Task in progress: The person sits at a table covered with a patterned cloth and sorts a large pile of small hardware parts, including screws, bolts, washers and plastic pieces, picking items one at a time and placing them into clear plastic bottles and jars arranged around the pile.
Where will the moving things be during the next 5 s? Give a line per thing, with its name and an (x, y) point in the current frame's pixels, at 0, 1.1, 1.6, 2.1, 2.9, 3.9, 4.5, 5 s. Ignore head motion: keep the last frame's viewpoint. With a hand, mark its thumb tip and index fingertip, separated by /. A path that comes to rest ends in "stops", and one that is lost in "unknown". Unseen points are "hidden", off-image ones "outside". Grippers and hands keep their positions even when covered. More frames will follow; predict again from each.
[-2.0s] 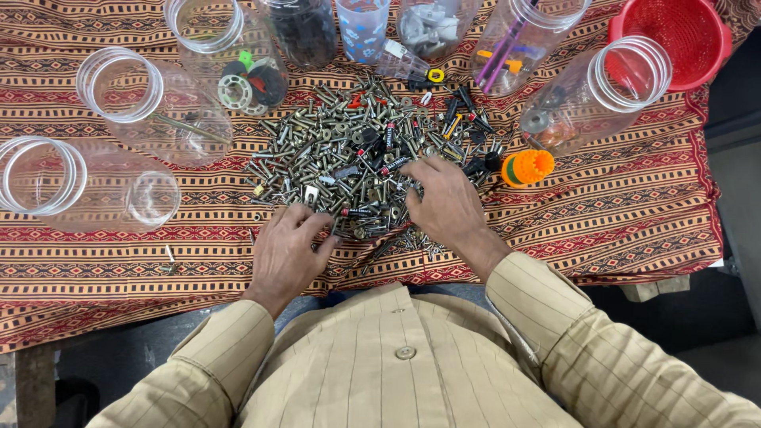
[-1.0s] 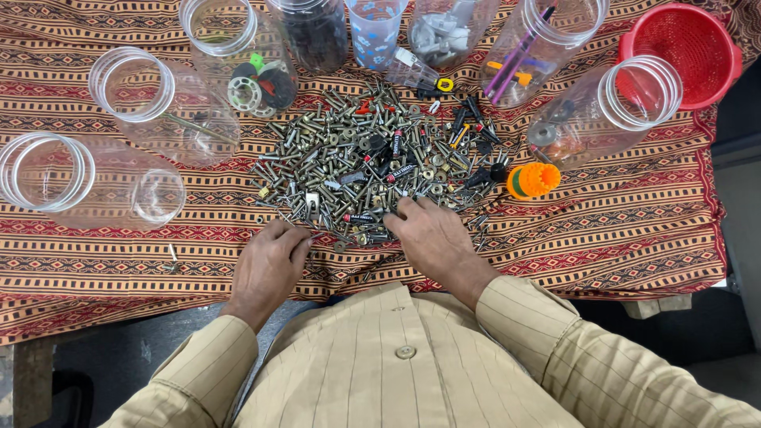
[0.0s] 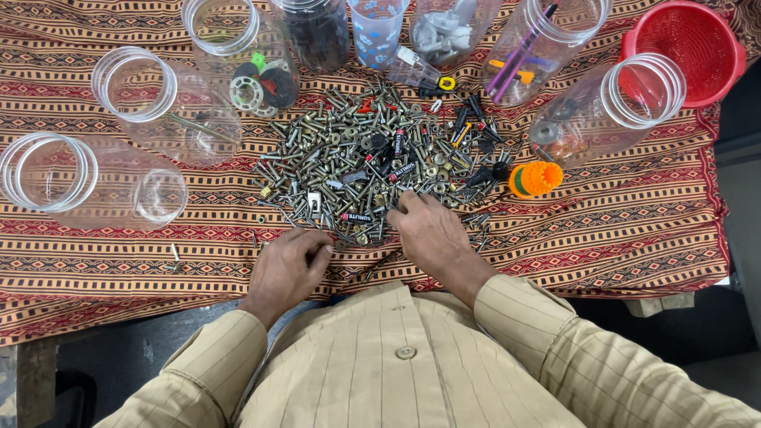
black battery with red end: (398, 141) hidden hidden (376, 165) hidden hidden hidden hidden
left hand: (328, 250)/(328, 240) (300, 237)/(304, 218) (319, 202)/(315, 183) (331, 203)/(329, 190) (362, 202)/(356, 176) (342, 231)/(350, 178) stops
right hand: (405, 227)/(395, 221) (398, 168)/(390, 148) (397, 174)/(386, 161) (380, 180)/(378, 156) (532, 104)/(535, 92) (439, 189)/(436, 167) (393, 206)/(384, 165) (409, 206)/(388, 177)

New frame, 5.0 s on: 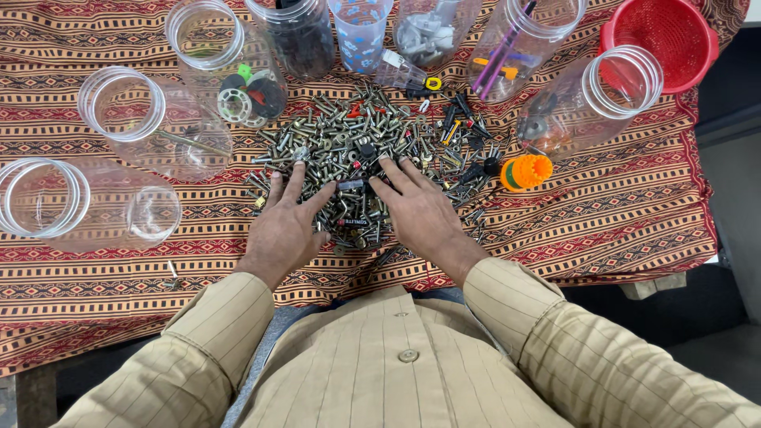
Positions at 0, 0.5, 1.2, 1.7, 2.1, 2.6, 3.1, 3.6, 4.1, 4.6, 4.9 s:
black battery with red end: (477, 130) (456, 141) (425, 159) (608, 66) hidden hidden hidden hidden hidden hidden hidden
black plastic plug piece: (464, 103) (464, 103) (464, 103) (464, 103) (464, 103) (459, 98) (448, 130) (365, 181) (273, 19) hidden hidden
left hand: (328, 240)/(336, 181) (328, 238)/(335, 181) (329, 237)/(334, 180) (330, 236)/(333, 180) (331, 237)/(337, 180) (329, 238)/(333, 182) (323, 237)/(331, 181) (355, 182)/(348, 159) (272, 41)/(256, 27) (282, 10)/outside (341, 193)/(336, 156)
right hand: (397, 206)/(374, 179) (453, 142)/(455, 113) (415, 158)/(415, 144) (630, 70)/(642, 66) (655, 79)/(653, 65) (455, 125)/(454, 107) (451, 137)/(452, 124) (380, 189)/(379, 173) (404, 220)/(399, 201) (417, 228)/(413, 212) (408, 228)/(404, 213)

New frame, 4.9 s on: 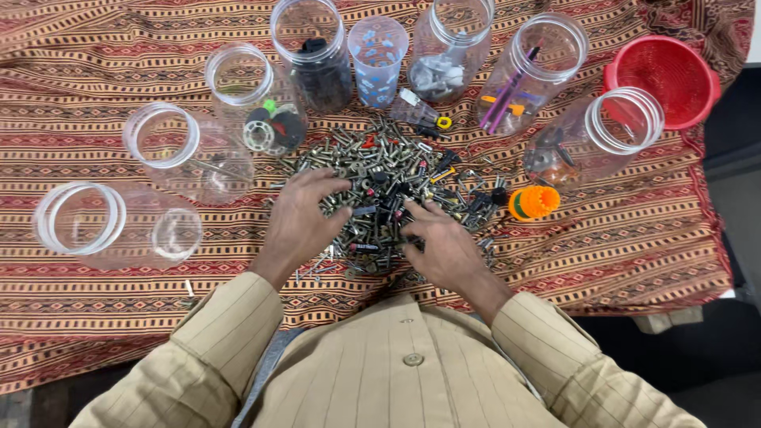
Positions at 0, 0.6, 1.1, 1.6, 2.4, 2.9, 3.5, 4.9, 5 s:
black battery with red end: (373, 199) (373, 199) (373, 199) (373, 199) (381, 190) (385, 184) hidden hidden hidden
left hand: (342, 216)/(339, 181) (337, 246)/(336, 197) (332, 227)/(333, 197) (317, 215)/(328, 201) (326, 219)/(326, 200) (304, 192)/(302, 181) (334, 236)/(336, 207) (333, 241)/(340, 205) (333, 242)/(339, 205)
right hand: (406, 250)/(403, 235) (397, 251)/(395, 238) (398, 251)/(395, 235) (396, 219)/(392, 199) (394, 185)/(381, 172) (387, 184)/(392, 163) (394, 196)/(378, 179) (622, 115)/(640, 96) (617, 120)/(632, 100)

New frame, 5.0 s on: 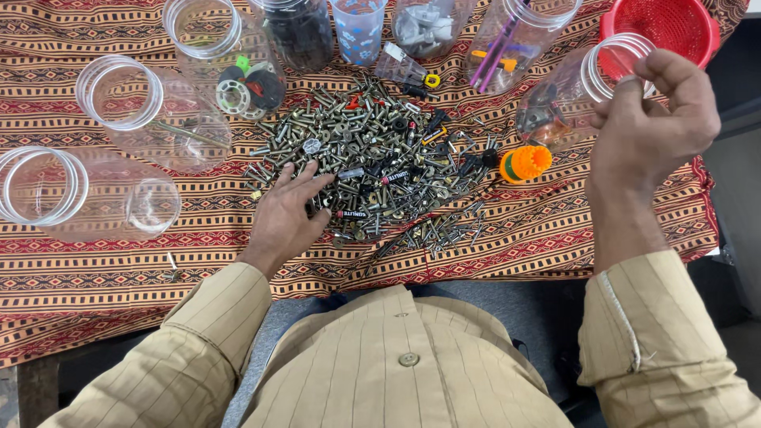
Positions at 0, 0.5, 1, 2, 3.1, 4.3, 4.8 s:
black connector with metal tip: (415, 90) (415, 90) (415, 90) (415, 90) (415, 90) (412, 110) (336, 153)
left hand: (325, 216)/(330, 176) (329, 222)/(330, 179) (333, 224)/(328, 178) (354, 177)/(350, 142) (316, 149)/(318, 133) (329, 226)/(328, 176) (324, 134)/(326, 134)
right hand: (627, 76)/(645, 53) (425, 190)/(421, 173) (431, 179)/(421, 152) (377, 182)/(366, 152) (384, 113)/(368, 102) (429, 115)/(428, 107) (359, 161)/(355, 148)

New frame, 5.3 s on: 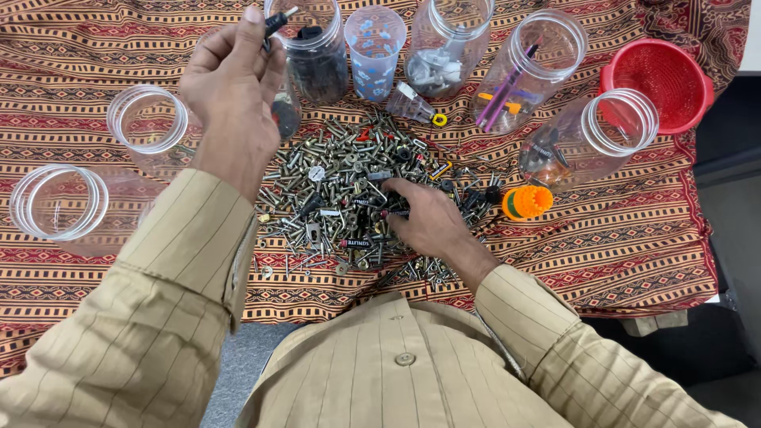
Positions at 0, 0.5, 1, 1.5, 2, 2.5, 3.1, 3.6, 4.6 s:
flat grey metal piece: (379, 175) (379, 175) (379, 175) (389, 177) (399, 179) (401, 169) (297, 156) (238, 61) hidden
black battery with white lettering: (356, 244) (356, 244) (356, 244) (350, 222) (344, 201) (288, 145) (296, 200) (307, 202) (364, 210)
left hand: (249, 15)/(245, 34) (345, 193)/(343, 155) (350, 238)/(352, 199) (338, 218)/(341, 203) (332, 202)/(329, 198) (276, 158)/(278, 155) (283, 202)/(289, 202) (295, 207)/(299, 200) (350, 212)/(353, 203)
right hand: (390, 219)/(387, 184) (393, 225)/(389, 173) (393, 215)/(388, 182) (387, 199)/(375, 177) (396, 187)/(392, 172) (400, 176)/(394, 167) (310, 154)/(308, 151) (247, 81)/(250, 71) (375, 209)/(372, 210)

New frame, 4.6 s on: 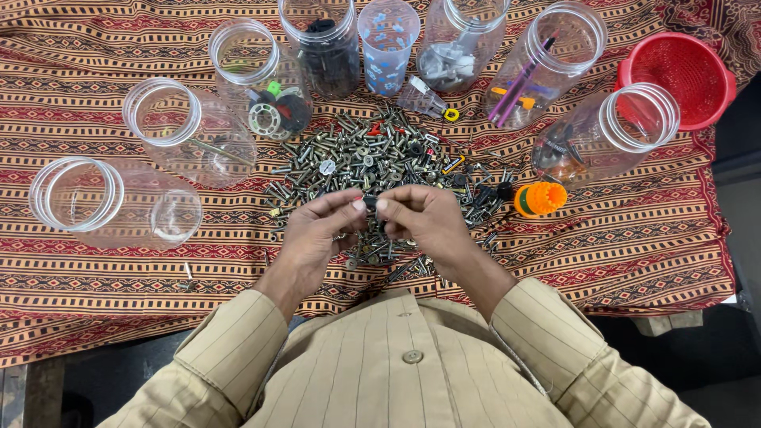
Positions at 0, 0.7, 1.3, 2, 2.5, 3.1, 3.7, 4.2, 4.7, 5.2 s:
black battery with white lettering: (370, 203) (658, 113) hidden hidden hidden hidden hidden hidden hidden hidden
black plastic clip: hidden (303, 191) (303, 191) (303, 191) (303, 191) (307, 161) (345, 192) (356, 141) (321, 28) hidden
left hand: (356, 206)/(359, 197) (333, 236)/(347, 220) (322, 226)/(336, 224) (318, 218)/(324, 207) (322, 233)/(320, 200) (304, 170)/(295, 160) (344, 191)/(335, 179) (339, 203)/(329, 175) (331, 239)/(335, 187) (331, 236)/(336, 189)
right hand: (381, 203)/(378, 204) (662, 122)/(678, 115) (424, 208)/(421, 187) (405, 227)/(395, 201) (405, 226)/(398, 202) (405, 226)/(398, 201) (368, 212)/(368, 198) (367, 162)/(367, 153) (328, 30)/(336, 31) (348, 105)/(346, 97)

